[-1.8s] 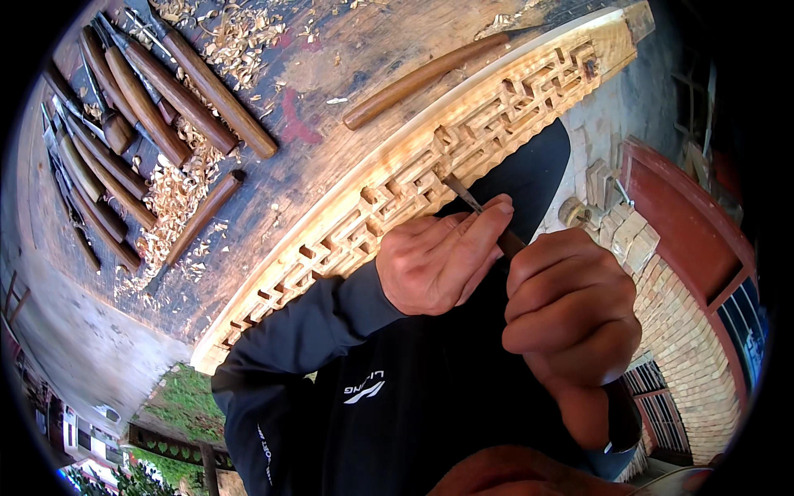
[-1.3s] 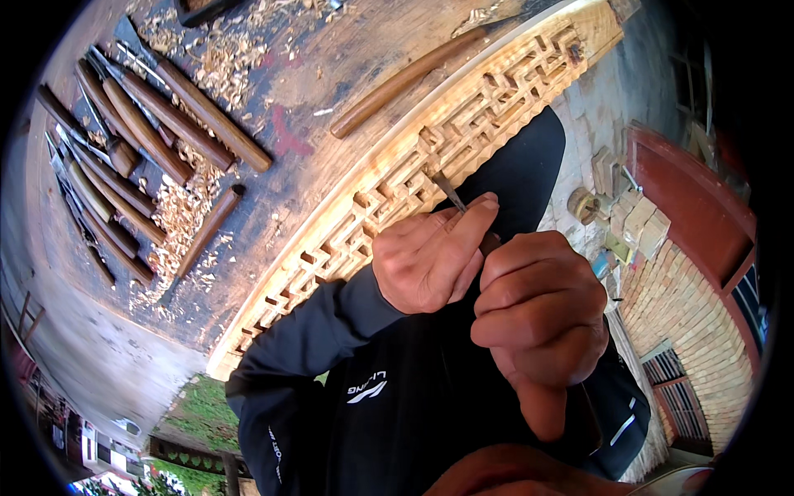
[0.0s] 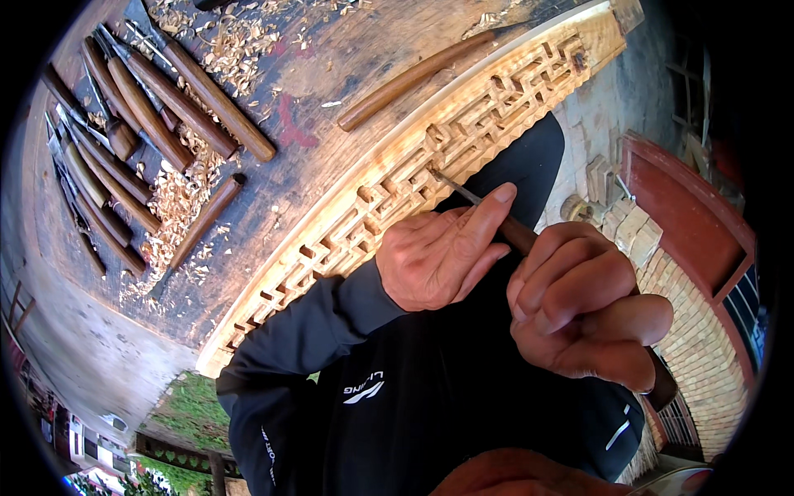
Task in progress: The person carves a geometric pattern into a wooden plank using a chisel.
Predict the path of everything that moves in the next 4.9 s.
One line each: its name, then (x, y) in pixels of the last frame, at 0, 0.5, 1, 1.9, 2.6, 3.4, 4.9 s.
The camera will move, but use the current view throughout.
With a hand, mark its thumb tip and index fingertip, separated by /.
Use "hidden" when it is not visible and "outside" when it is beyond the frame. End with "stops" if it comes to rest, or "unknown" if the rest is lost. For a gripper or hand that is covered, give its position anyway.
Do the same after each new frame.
wooden-handled flat chisel: (526, 241) (524, 240) (521, 237) (501, 247) (528, 242) (497, 244) (544, 277)
left hand: (495, 241)/(502, 182) (489, 237)/(496, 183) (491, 234)/(499, 180) (473, 239)/(484, 193) (499, 257)/(509, 177) (496, 255)/(495, 189) (502, 265)/(506, 218)
right hand: (631, 407)/(580, 332) (630, 411)/(580, 333) (634, 413)/(584, 326) (538, 454)/(522, 359) (621, 403)/(578, 338) (569, 440)/(533, 345) (602, 444)/(585, 368)

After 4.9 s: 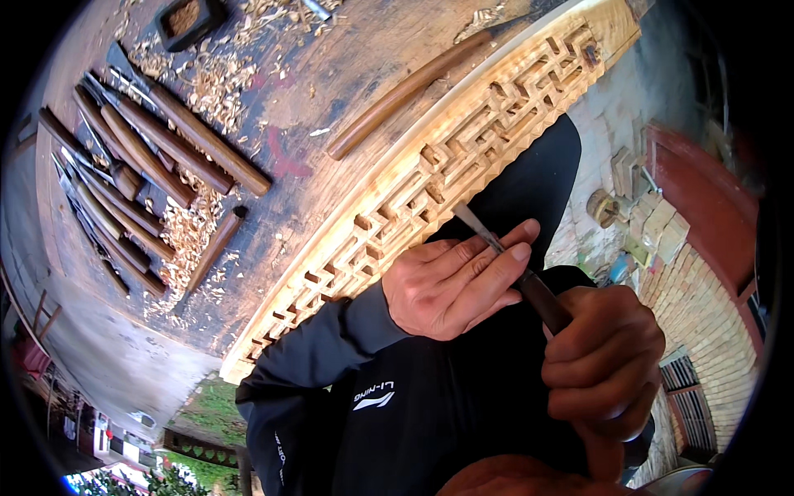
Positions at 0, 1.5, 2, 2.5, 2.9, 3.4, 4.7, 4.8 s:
wooden-handled flat chisel: (548, 306) (519, 288) (519, 317) (524, 339) (519, 321) (510, 298) (528, 307) (523, 296)
left hand: (511, 285)/(512, 239) (490, 261)/(509, 217) (481, 264)/(513, 233) (490, 268)/(508, 253) (480, 266)/(510, 247) (485, 257)/(504, 211) (493, 264)/(492, 204) (492, 258)/(484, 195)
right hand: (585, 486)/(583, 405) outside/(538, 398) outside/(520, 424) outside/(538, 444) outside/(532, 427) (535, 487)/(525, 405) outside/(572, 442) outside/(566, 433)

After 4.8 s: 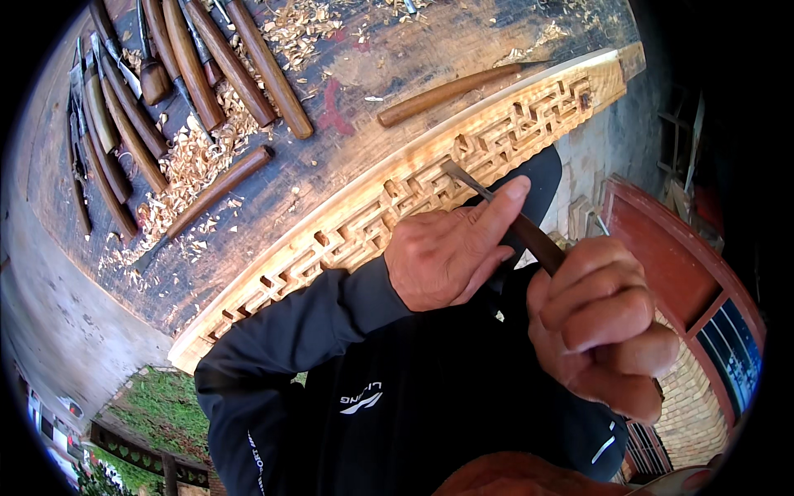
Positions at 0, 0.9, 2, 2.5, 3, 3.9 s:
wooden-handled flat chisel: (546, 252) (542, 246) (533, 229) (534, 285) (528, 294) (520, 302)
left hand: (491, 247)/(513, 176) (499, 250)/(512, 172) (500, 250)/(505, 164) (471, 251)/(510, 217) (493, 280)/(520, 265) (488, 282)/(509, 264)
right hand: (618, 400)/(602, 354) (595, 390)/(597, 345) (580, 375)/(587, 341) (601, 439)/(570, 369) (559, 416)/(544, 357) (560, 433)/(539, 363)

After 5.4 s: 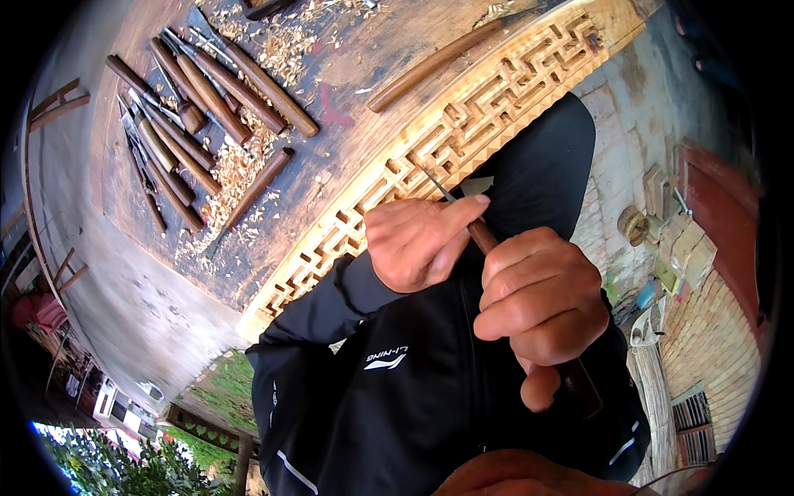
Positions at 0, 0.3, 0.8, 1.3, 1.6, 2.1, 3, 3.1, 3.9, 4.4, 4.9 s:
wooden-handled flat chisel: (490, 246) (485, 235) (487, 230) (467, 226) (443, 215) (481, 235) (416, 201) (417, 202) (487, 273) (483, 273) (503, 272)
left hand: (443, 213)/(474, 194) (449, 208)/(472, 187) (456, 207)/(472, 189) (455, 204)/(463, 190) (449, 202)/(457, 185) (459, 209)/(472, 189) (445, 195)/(445, 166) (444, 193)/(445, 166) (464, 226)/(485, 209) (471, 241)/(482, 220) (483, 247)/(506, 231)
right hand: (538, 425)/(523, 335) (543, 417)/(524, 325) (551, 411)/(529, 322) (501, 427)/(489, 328) (438, 400)/(448, 316) (509, 401)/(509, 326) (380, 353)/(418, 287) (396, 342)/(431, 285) (449, 426)/(490, 368) (469, 459)/(479, 372) (503, 437)/(517, 350)

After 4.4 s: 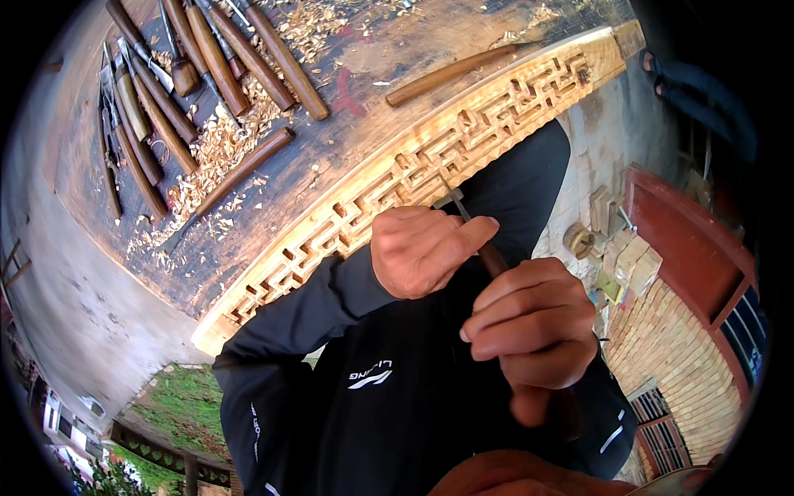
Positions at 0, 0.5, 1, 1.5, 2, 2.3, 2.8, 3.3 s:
wooden-handled flat chisel: (498, 265) (507, 267) (546, 215) (515, 175) (518, 173) (508, 165) (489, 169) (504, 186)
left hand: (468, 241)/(487, 219) (475, 248)/(505, 231) (501, 246)/(505, 169) (487, 220)/(477, 146) (486, 220)/(475, 145) (487, 216)/(469, 141) (478, 210)/(461, 140) (475, 214)/(477, 153)
right hand: (520, 438)/(507, 357) (531, 418)/(527, 337) (658, 352)/(600, 300) (599, 235)/(586, 238) (561, 224)/(591, 236) (564, 224)/(584, 234) (517, 233)/(546, 248) (595, 285)/(556, 257)

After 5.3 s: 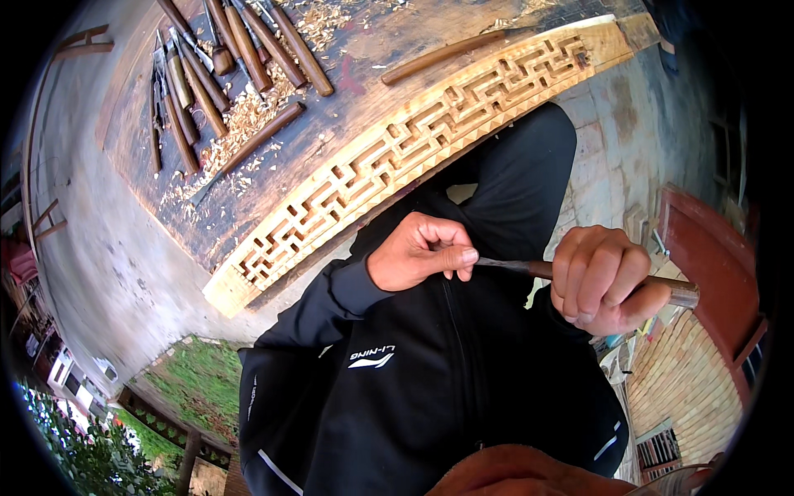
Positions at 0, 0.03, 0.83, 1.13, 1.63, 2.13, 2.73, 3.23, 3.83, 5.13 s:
wooden-handled flat chisel: (548, 270) (549, 270) (514, 225) (496, 199) (484, 178) (462, 165) (477, 187) (473, 177) (464, 184) (560, 274)
left hand: (472, 255)/(469, 268) (471, 255)/(468, 266) (468, 247)/(480, 187) (462, 243)/(466, 167) (463, 239)/(457, 155) (456, 231)/(450, 152) (458, 233)/(457, 154) (457, 228)/(454, 152) (457, 218)/(451, 152) (445, 222)/(443, 211)
right hand: (673, 293)/(609, 303) (675, 294)/(611, 304) (602, 349)/(552, 296) (595, 311)/(532, 264) (549, 231)/(518, 229) (503, 190)/(476, 198) (561, 274)/(504, 241) (573, 233)/(501, 222) (526, 280)/(480, 238) (626, 425)/(588, 369)

